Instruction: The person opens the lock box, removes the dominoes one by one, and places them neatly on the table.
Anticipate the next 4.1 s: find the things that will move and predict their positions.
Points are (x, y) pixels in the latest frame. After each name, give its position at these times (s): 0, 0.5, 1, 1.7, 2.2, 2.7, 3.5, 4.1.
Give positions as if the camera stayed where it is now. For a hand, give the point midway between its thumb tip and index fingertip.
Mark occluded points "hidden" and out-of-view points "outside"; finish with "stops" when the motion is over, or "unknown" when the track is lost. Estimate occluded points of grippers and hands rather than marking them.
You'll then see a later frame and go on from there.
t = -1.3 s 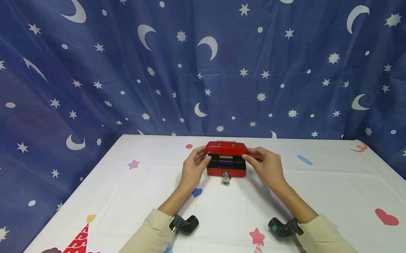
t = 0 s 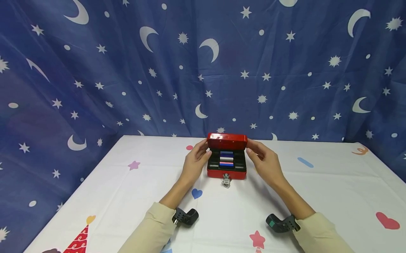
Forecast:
left hand: (209, 145) (209, 143) (210, 145) (211, 149) (210, 154) stops
right hand: (246, 145) (245, 141) (246, 139) (244, 143) (244, 145) (243, 146) (245, 146) (237, 149)

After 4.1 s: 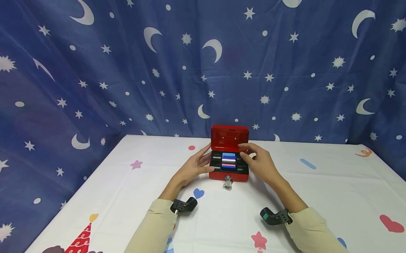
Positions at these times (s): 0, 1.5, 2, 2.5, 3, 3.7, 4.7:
light blue domino: (229, 154) (229, 154) (229, 154) (227, 156) (228, 156) (229, 154) (247, 147)
right hand: (239, 150) (230, 156) (232, 155) (231, 157) (231, 156) (232, 152) (251, 145)

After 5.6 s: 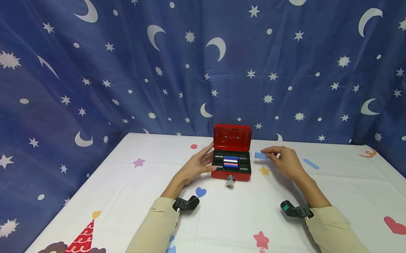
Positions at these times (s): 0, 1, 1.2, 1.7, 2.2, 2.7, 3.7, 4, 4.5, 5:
right hand: (264, 154) (263, 160) (263, 160) (263, 160) (264, 160) (263, 160) (256, 151) (246, 154) (235, 158) (232, 159)

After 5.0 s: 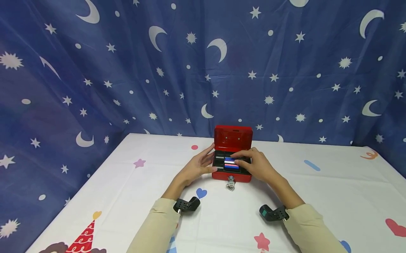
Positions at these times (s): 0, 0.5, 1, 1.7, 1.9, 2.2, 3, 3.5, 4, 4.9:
dark blue domino: (231, 158) (231, 158) (231, 158) (231, 157) (232, 157) (232, 157) (239, 153) (252, 152) (262, 155) (276, 158)
right hand: (232, 160) (233, 159) (234, 158) (234, 157) (235, 156) (234, 155) (241, 151) (255, 150) (265, 153) (279, 155)

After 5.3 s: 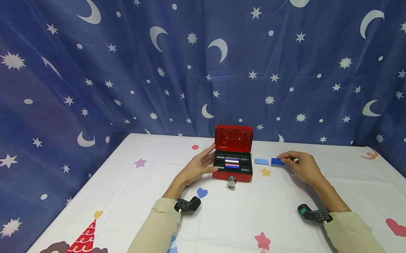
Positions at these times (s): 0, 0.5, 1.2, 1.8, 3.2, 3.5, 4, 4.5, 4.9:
right hand: (280, 159) (280, 162) (279, 162) (280, 162) (267, 148) (261, 148) (250, 149) (240, 152) (235, 158)

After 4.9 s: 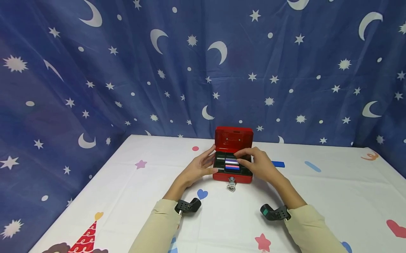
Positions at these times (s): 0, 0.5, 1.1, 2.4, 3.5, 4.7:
purple domino: (232, 160) (232, 160) (232, 160) (232, 159) (237, 154) (264, 162)
right hand: (236, 159) (232, 162) (232, 162) (234, 159) (239, 153) (266, 162)

